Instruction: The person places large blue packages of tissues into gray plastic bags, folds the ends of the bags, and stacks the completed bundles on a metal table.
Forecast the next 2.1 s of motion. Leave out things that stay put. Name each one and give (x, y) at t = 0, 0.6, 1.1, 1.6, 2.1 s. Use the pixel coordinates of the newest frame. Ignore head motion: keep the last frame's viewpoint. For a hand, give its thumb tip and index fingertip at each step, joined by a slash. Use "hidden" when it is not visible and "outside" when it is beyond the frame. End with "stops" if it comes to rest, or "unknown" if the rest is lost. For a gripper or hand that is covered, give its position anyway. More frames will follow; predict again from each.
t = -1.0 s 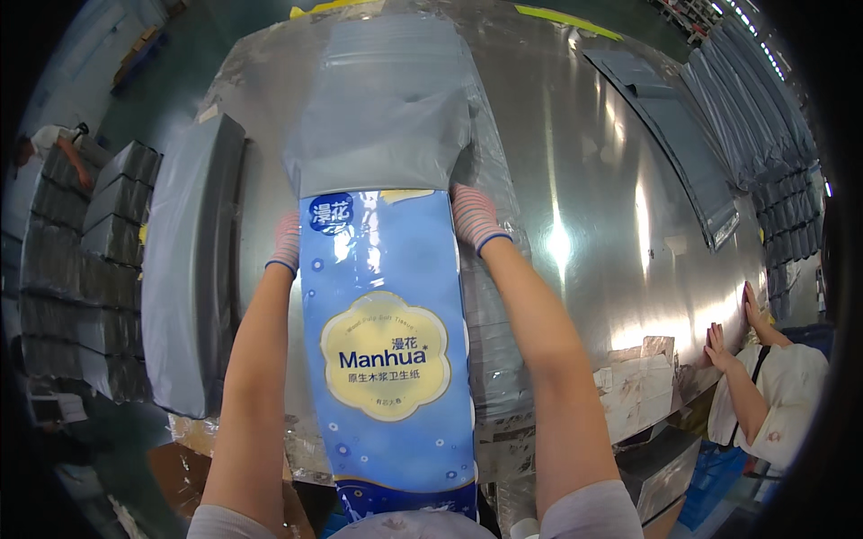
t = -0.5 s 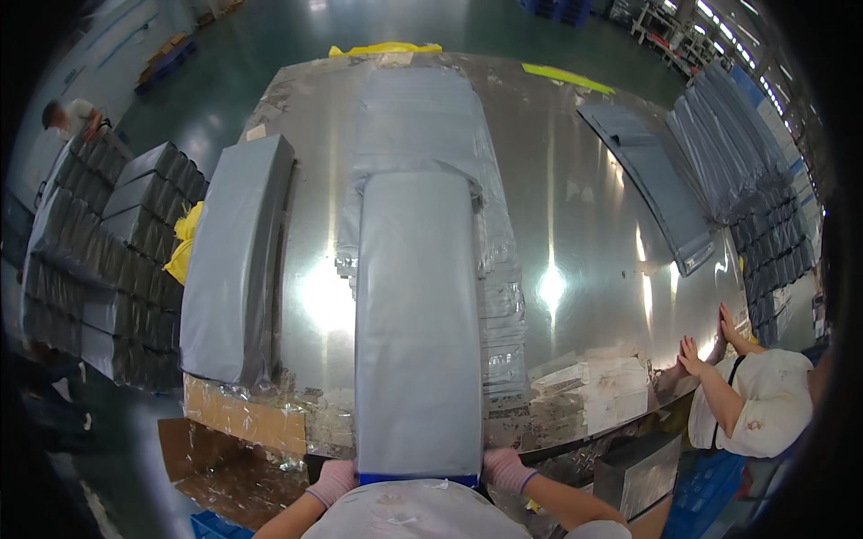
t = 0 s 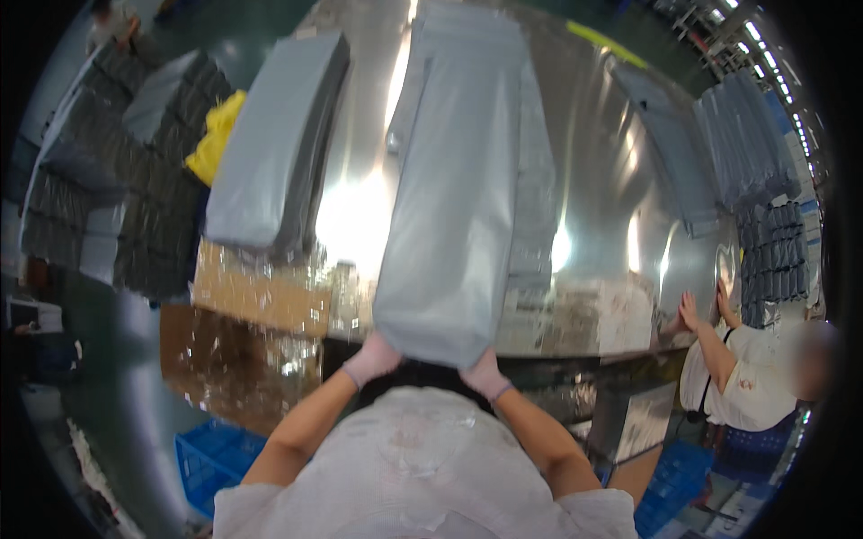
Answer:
gray plastic bag: (452, 209) (444, 248) (449, 248) (443, 248) (446, 256)
left hand: (407, 343)/(414, 336) (404, 380)/(405, 376) (461, 373)/(463, 364) (447, 392)/(450, 386) (236, 358)/(222, 347)
right hand: (453, 355)/(450, 336) (491, 348)/(501, 338) (481, 376)/(477, 369) (490, 379)/(485, 371) (495, 369)/(505, 347)

